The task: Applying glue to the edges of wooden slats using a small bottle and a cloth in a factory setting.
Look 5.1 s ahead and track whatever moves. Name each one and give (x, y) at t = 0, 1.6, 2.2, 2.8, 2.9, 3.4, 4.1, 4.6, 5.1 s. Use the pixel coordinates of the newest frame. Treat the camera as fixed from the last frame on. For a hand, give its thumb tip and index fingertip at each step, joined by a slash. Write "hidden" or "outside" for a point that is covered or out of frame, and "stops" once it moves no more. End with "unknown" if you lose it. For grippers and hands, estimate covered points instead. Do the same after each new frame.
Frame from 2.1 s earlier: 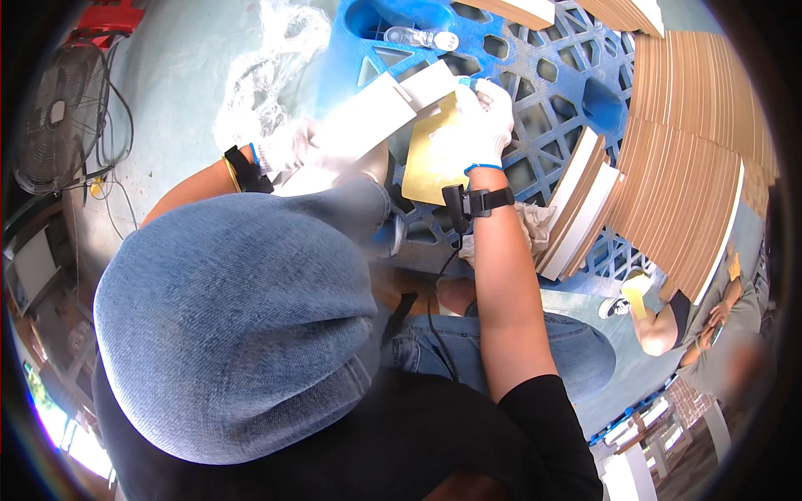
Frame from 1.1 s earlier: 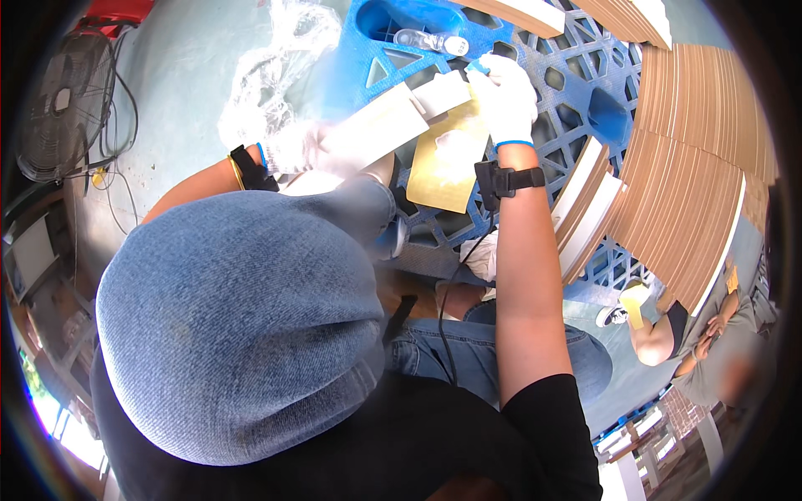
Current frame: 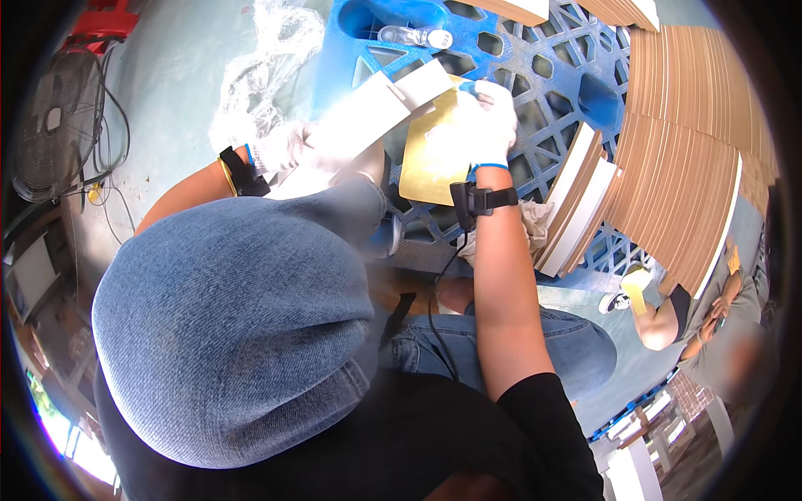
small blue scraper: (467, 88) hidden (483, 152) (466, 121) (468, 116) (453, 113) (450, 109) (461, 119) (463, 135)
bunch of white wooden slats: (358, 123) (608, 156) (512, 31) (361, 107) (360, 112) (360, 117) (359, 118) (359, 117) (377, 99)
left hand: (326, 163)/(332, 155) (543, 211)/(559, 186) (487, 81)/(496, 72) (319, 145)/(325, 147) (318, 150)/(324, 153) (325, 163)/(335, 155) (329, 163)/(337, 152) (315, 159)/(326, 151) (339, 140)/(349, 135)
right hand: (459, 97)/(476, 87) (598, 202)/(592, 154) (533, 150)/(529, 139) (455, 126)/(464, 108) (457, 122)/(469, 106) (445, 121)/(456, 106) (444, 119)/(456, 104) (454, 127)/(467, 112) (463, 119)/(478, 110)

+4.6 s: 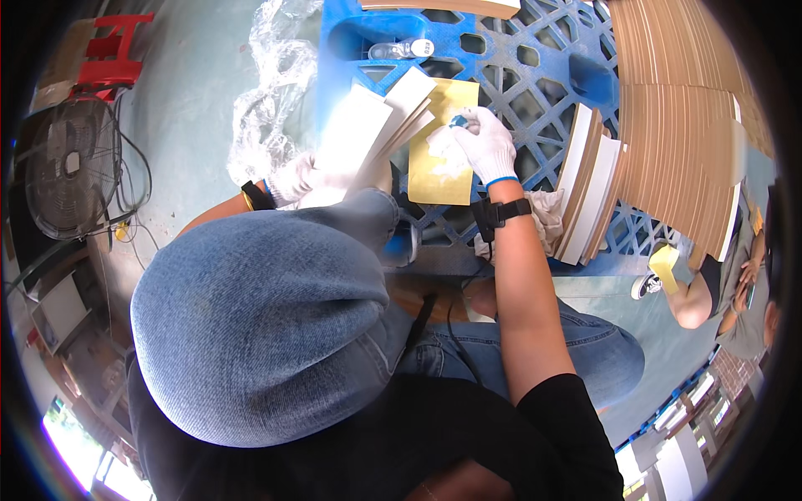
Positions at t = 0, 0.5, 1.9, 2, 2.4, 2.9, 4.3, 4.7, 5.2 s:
bunch of white wooden slats: (363, 134) (375, 114) (463, 129) (468, 129) (478, 141) (469, 136) (510, 151) (508, 152) (488, 143)
left hand: (327, 178)/(338, 171) (345, 158)/(354, 151) (480, 116)/(492, 125) (487, 125)/(495, 130) (499, 142)/(503, 139) (474, 104)/(485, 110) (480, 125)/(499, 134) (467, 138)/(504, 136) (485, 140)/(499, 129)
right hand: (454, 130)/(465, 114) (459, 120)/(473, 110) (589, 198)/(600, 195) (584, 204)/(601, 205) (580, 193)/(626, 190) (462, 167)/(501, 123) (568, 181)/(529, 150) (565, 181)/(520, 151) (520, 161)/(508, 141)

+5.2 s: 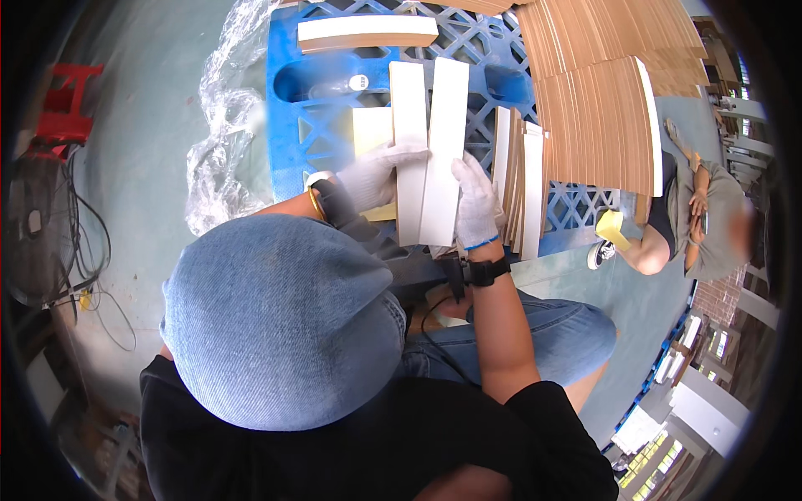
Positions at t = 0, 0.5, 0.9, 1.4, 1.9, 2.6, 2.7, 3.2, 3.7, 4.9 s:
small blue scraper: hidden (403, 153) (405, 152) (384, 133) (378, 135) (383, 132) (390, 132) (416, 157) (411, 180) hidden
bunch of white wooden slats: (426, 153) (374, 73) (317, 137) (321, 185) (322, 183) (320, 185) (320, 183) (272, 106) (274, 105) hidden
left hand: (423, 149)/(433, 140) (378, 102)/(377, 88) (314, 154)/(321, 146) (319, 212)/(326, 196) (322, 211)/(329, 196) (320, 211)/(331, 193) (319, 210)/(329, 193) (274, 100)/(277, 90) (277, 96)/(291, 80) (435, 165)/(440, 147)
right hand: (455, 162)/(442, 149) (426, 139)/(428, 130) (400, 157)/(407, 139) (382, 141)/(385, 122) (379, 146)/(380, 124) (378, 144)/(379, 122) (387, 143)/(389, 123) (412, 165)/(418, 147) (403, 189)/(414, 171) (524, 225)/(549, 209)

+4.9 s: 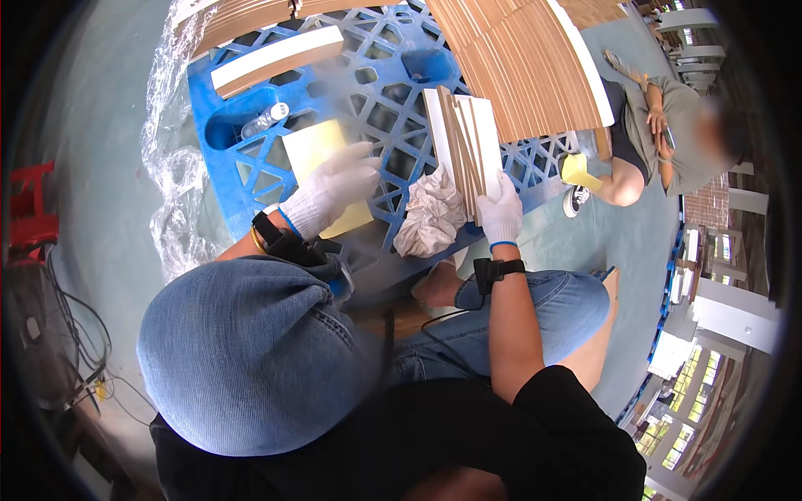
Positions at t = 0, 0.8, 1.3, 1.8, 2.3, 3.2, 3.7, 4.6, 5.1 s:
bunch of white wooden slats: (277, 60) (277, 60) (277, 60) (277, 60) (277, 60) (274, 59) (297, 69) (324, 127) (299, 129)
stack of white wooden slats: (464, 150) (451, 162) stops
left hand: (367, 168)/(371, 148) (336, 159)/(344, 151) (280, 141)/(282, 124) (209, 106)/(206, 108) (217, 108)/(215, 93) (235, 107)/(219, 84) (202, 91)/(231, 99) (322, 168)/(327, 141) (307, 168)/(315, 144)
right hand: (482, 196)/(503, 174) (440, 173)/(468, 139) (406, 135)/(417, 113) (323, 110)/(334, 98) (350, 49)/(349, 54) (332, 32)/(333, 35) (368, 12)/(358, 22) (347, 44)/(334, 58) (317, 159)/(294, 146)

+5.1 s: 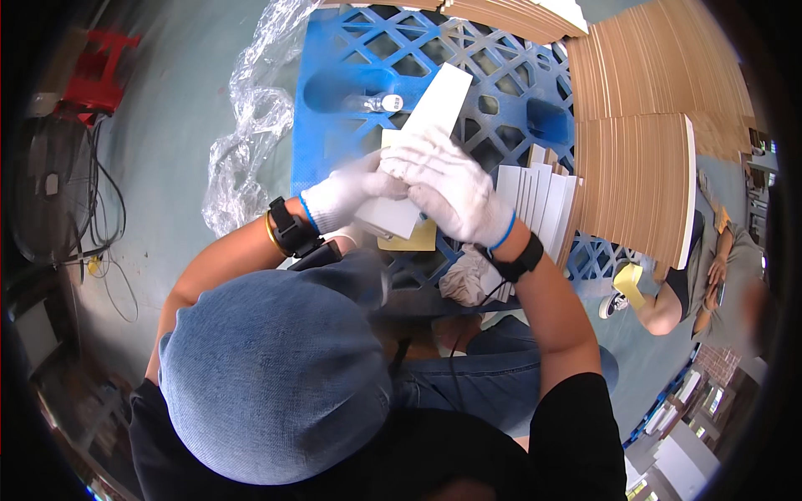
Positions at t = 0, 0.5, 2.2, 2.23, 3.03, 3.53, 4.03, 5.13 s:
small blue scraper: hidden hidden (430, 206) (427, 208) (388, 178) (396, 184) (397, 191) (398, 208)
bunch of white wooden slats: (417, 148) (437, 145) (357, 151) (356, 151) (349, 173) (352, 174) stops
left hand: (404, 186)/(417, 157) (420, 197)/(428, 147) (349, 148)/(368, 145) (345, 151)/(362, 149) (350, 178)/(358, 167) (353, 179)/(361, 168) (354, 179)/(362, 170) (348, 174)/(351, 168)
right hand: (419, 183)/(401, 157) (500, 108)/(479, 102) (426, 205)/(441, 185) (421, 212)/(437, 189) (383, 185)/(393, 167) (394, 191)/(402, 173) (392, 197)/(402, 179) (394, 212)/(404, 200)

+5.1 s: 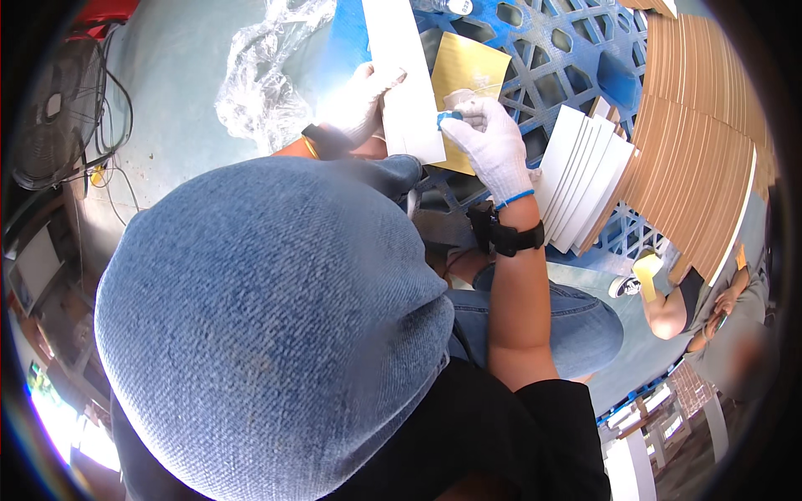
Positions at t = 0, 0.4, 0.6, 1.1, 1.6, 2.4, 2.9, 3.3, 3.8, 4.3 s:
small blue scraper: (449, 119) (459, 142) (457, 159) (447, 93) (479, 141) (475, 142) stops
bunch of white wooden slats: (403, 69) (404, 68) (405, 70) (406, 71) (406, 68) (407, 69) (404, 70) (435, 40) (567, 39) (556, 185)
left hand: (395, 72)/(396, 68) (396, 72)/(399, 69) (397, 73)/(399, 70) (400, 74)/(405, 73) (401, 76)/(406, 74) (405, 77)/(403, 69) (400, 77)/(405, 68) (437, 48)/(441, 30) (662, 75)/outside (656, 262)/(650, 88)
right hand: (443, 122)/(455, 112) (454, 146)/(466, 143) (452, 157)/(467, 151) (443, 104)/(457, 85) (476, 145)/(490, 132) (423, 67)/(439, 82) (480, 174)/(479, 176) (467, 119)/(512, 57) (577, 122)/(627, 24) (678, 229)/(656, 123)

